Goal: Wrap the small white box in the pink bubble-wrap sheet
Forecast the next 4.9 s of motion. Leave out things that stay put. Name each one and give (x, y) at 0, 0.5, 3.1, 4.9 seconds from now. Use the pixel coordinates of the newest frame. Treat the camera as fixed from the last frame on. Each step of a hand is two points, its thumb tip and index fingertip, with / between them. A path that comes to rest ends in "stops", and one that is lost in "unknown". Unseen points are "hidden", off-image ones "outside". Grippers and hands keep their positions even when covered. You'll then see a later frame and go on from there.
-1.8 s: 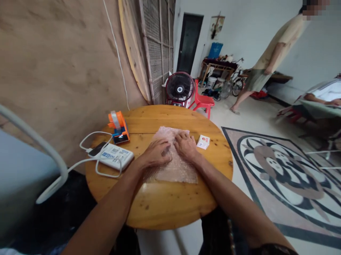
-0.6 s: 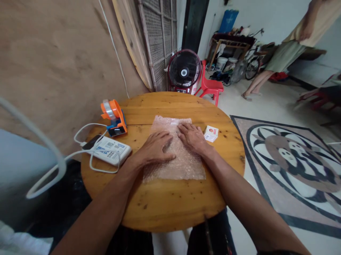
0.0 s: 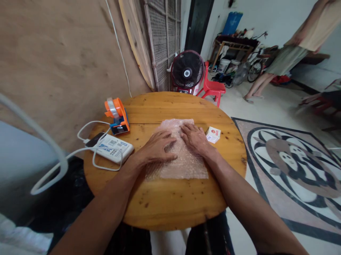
small white box with red logo: (214, 135) (214, 135) (176, 145) (175, 146)
left hand: (175, 157)/(176, 140) (176, 157)/(176, 140) (163, 147)/(174, 130) (171, 153)/(182, 139)
right hand: (182, 134)/(181, 127) (186, 129)/(183, 126) (178, 155)/(177, 141) (185, 141)/(185, 123)

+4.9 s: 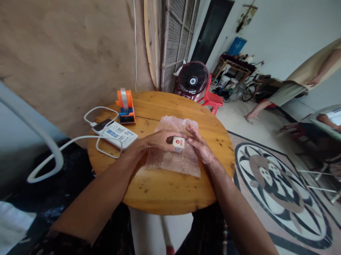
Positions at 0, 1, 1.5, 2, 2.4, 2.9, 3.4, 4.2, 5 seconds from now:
pink bubble-wrap sheet: (175, 149) (172, 150) (169, 141) (173, 142) (178, 142) stops
left hand: (174, 148)/(184, 138) (174, 148)/(182, 144) (175, 148)/(180, 145) (176, 138)/(178, 138) (175, 141)/(172, 141) (172, 140)/(169, 142) (173, 140)/(170, 141) (173, 140)/(169, 141) (170, 141)/(167, 143)
right hand: (188, 140)/(189, 125) (179, 178)/(177, 143) (184, 151)/(179, 147) (182, 139)/(184, 142) (182, 139)/(185, 142) (180, 140)/(184, 143) (181, 139)/(183, 141) (178, 144)/(178, 142) (178, 145)/(174, 135)

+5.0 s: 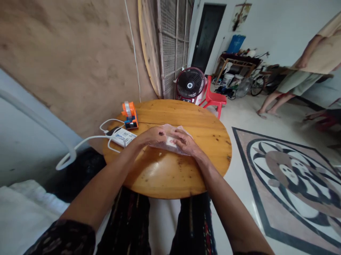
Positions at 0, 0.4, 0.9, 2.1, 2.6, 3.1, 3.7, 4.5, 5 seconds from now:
pink bubble-wrap sheet: (172, 140) (172, 138) (171, 138) (177, 138) (177, 139) (179, 140) (177, 139) (182, 138) (181, 138)
left hand: (165, 138)/(163, 140) (162, 141)/(157, 144) (164, 140)/(161, 139) (173, 139)/(172, 141) (173, 144)/(176, 148) (172, 144)/(173, 148) (173, 141)/(174, 144) stops
right hand: (172, 142)/(169, 133) (173, 141)/(171, 130) (173, 141)/(170, 131) (173, 141)/(171, 128) (172, 140)/(172, 130) (176, 138)/(173, 133) (176, 135)/(173, 132) (181, 125)/(180, 118) (184, 116)/(182, 118)

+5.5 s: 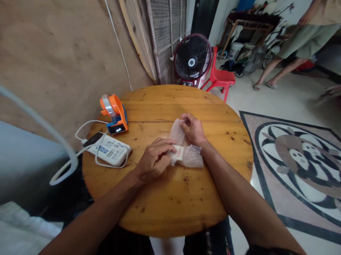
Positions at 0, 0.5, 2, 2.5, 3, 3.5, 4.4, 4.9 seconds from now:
pink bubble-wrap sheet: (183, 147) (185, 146) (186, 145) (186, 145) (178, 141) (177, 143) (178, 138) (178, 138)
left hand: (168, 155)/(177, 154) (177, 155)/(180, 155) (180, 153)/(181, 153) (180, 153)/(181, 154) (177, 151)/(178, 153) (170, 152)/(178, 156) (174, 150)/(178, 143) (173, 150)/(178, 151)
right hand: (181, 123)/(180, 117) (182, 122)/(181, 118) (208, 139)/(207, 133) (193, 154)/(197, 158) (181, 149)/(184, 153) (179, 158)/(176, 155) (177, 159)/(174, 154) (197, 129)/(196, 127)

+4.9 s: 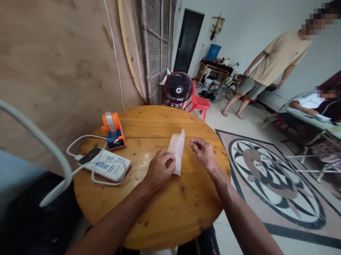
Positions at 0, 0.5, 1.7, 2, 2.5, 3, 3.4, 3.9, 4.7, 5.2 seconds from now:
right hand: (190, 144)/(189, 143) (173, 130)/(178, 130) (182, 125)/(182, 127) (186, 132)/(182, 128) (185, 134)/(184, 129) (190, 136)/(188, 138) (192, 129)/(187, 132) (181, 132)/(179, 132) (186, 136)/(183, 136) (174, 139)/(176, 139)

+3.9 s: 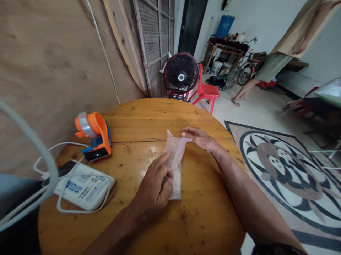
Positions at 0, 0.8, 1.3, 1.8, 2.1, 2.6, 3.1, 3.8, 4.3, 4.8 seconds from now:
pink bubble-wrap sheet: (175, 163) (175, 166) (175, 167) (175, 167) (175, 166) (175, 166) (175, 165) (173, 163) (170, 178) (165, 188)
left hand: (169, 181)/(173, 180) (169, 178)/(174, 179) (168, 177)/(173, 179) (168, 179)/(173, 180) (169, 179)/(173, 180) (169, 178)/(173, 179) (168, 177)/(173, 178) (169, 179)/(173, 179) (167, 178)/(163, 169) (166, 181)/(173, 170)
right hand: (181, 135)/(180, 134) (187, 142)/(184, 141) (173, 143)/(176, 142) (177, 140)/(179, 134) (175, 142)/(174, 127) (176, 138)/(177, 129) (174, 139)/(175, 131) (173, 137)/(176, 129) (167, 167)/(169, 150) (164, 203)/(167, 182)

